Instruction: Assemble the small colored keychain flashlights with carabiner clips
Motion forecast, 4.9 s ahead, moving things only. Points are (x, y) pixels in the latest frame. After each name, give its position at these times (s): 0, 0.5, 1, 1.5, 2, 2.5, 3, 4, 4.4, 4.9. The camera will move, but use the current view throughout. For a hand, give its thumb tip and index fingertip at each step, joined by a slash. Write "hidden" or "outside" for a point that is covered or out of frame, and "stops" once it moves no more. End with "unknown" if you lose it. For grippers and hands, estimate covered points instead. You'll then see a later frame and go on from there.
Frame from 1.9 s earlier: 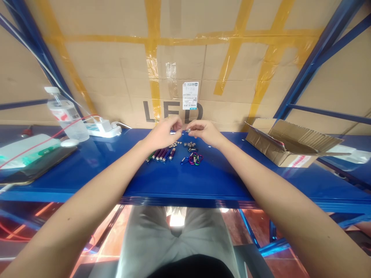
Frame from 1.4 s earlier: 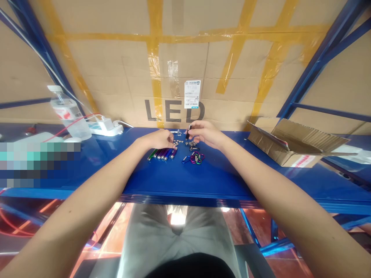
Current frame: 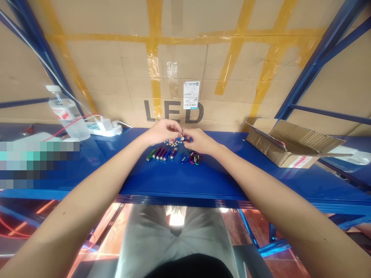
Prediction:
left hand: (180, 136)/(181, 135) (180, 134)/(181, 133) (182, 134)/(179, 133) (184, 136)/(185, 135) (186, 137)/(187, 137) (176, 133)/(177, 133) (174, 147)/(174, 147) (170, 147)/(170, 147) stops

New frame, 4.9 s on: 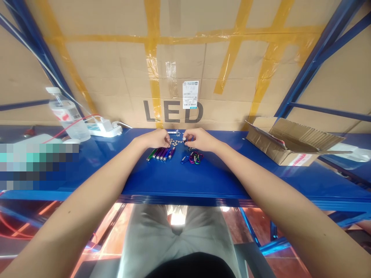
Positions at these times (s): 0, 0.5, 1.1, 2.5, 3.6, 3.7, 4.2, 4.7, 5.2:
black mini flashlight: (185, 140) (186, 137) (184, 136) (174, 120) (179, 126) (177, 126) (176, 128) stops
silver end cap with carabiner clip: hidden hidden hidden (191, 145) (194, 134) (193, 134) (189, 135) (186, 129) (187, 126)
left hand: (169, 147)/(168, 147) (185, 136)/(187, 138) (184, 136)/(186, 135) (178, 124)/(176, 117) (182, 130)/(182, 127) (182, 131)/(182, 128) (187, 135)/(182, 132) (186, 129)/(188, 130) (188, 129)/(188, 127)
right hand: (187, 144)/(184, 141) (188, 142)/(187, 140) (185, 142)/(185, 139) (194, 149)/(189, 150) (192, 132)/(192, 127) (191, 131)/(191, 127) (181, 128)/(184, 129) (185, 131)/(186, 129) (187, 129)/(192, 131)

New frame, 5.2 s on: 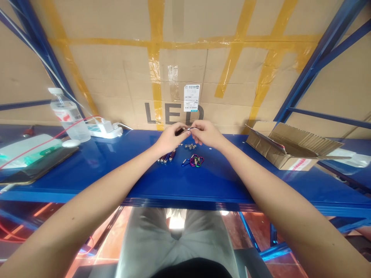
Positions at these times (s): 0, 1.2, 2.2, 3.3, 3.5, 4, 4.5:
left hand: (189, 131)/(189, 130) (185, 133)/(184, 141) (186, 134)/(186, 134) (183, 132)/(188, 134) (183, 132)/(189, 133) (184, 130)/(189, 131) (184, 128)/(185, 124)
right hand: (188, 131)/(193, 134) (193, 135)/(192, 139) (189, 135)/(195, 135) (189, 134)/(196, 135) (190, 133)/(196, 134) (190, 132)/(195, 133) (187, 134)/(187, 138)

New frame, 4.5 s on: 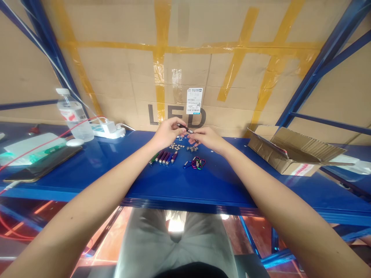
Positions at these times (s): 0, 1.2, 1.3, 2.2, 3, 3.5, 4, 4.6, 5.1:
black mini flashlight: (183, 127) (180, 140) stops
left hand: (187, 130)/(187, 126) (168, 116)/(188, 125) (168, 116)/(187, 126) (168, 115)/(188, 127) (168, 113)/(189, 126) (167, 112)/(189, 125) (167, 113)/(189, 126) (167, 112)/(189, 126) (170, 113)/(189, 127)
right hand: (189, 136)/(189, 140) (183, 142)/(181, 144) (184, 141)/(182, 143) (184, 142)/(180, 143) (184, 141)/(179, 143) (183, 141)/(179, 142) (182, 142)/(179, 142) (183, 139)/(178, 138) (183, 141)/(180, 139)

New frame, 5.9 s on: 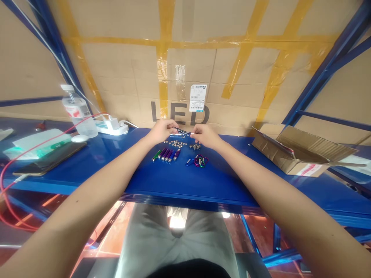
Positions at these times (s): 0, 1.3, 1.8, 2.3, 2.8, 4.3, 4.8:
black mini flashlight: (180, 130) (179, 134) (181, 133) (182, 138) (183, 139) (183, 135) (179, 134)
left hand: (177, 131)/(179, 129) (174, 138)/(178, 135) (175, 139)/(178, 137) (176, 138)/(179, 138) (178, 139)/(181, 139) (181, 139)/(181, 136) (171, 138)/(168, 139)
right hand: (191, 136)/(193, 136) (190, 137)/(184, 137) (193, 137)/(184, 137) (191, 137)/(186, 138) (191, 137)/(190, 141) (189, 139)/(189, 137) (201, 131)/(201, 133)

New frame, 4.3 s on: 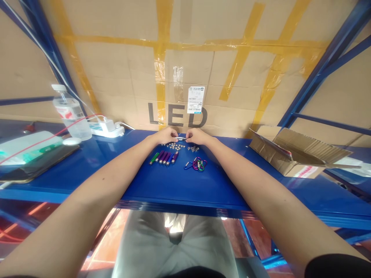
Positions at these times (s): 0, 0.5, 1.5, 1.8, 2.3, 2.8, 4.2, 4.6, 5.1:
purple mini flashlight: (175, 157) (175, 157) (177, 150) (179, 129) (174, 139) (172, 138) (180, 135) stops
left hand: (178, 141)/(178, 138) (169, 140)/(165, 141) (178, 160)/(183, 150) (177, 136)/(183, 129) (179, 139)/(179, 140) (175, 138)/(176, 140) (185, 138)/(183, 138) (185, 136)/(183, 137) (185, 135)/(184, 134)
right hand: (187, 141)/(186, 139) (199, 133)/(198, 135) (191, 139)/(192, 142) (194, 138)/(196, 142) (189, 144)/(186, 147) (180, 149)/(179, 154) (184, 133)/(186, 132) stops

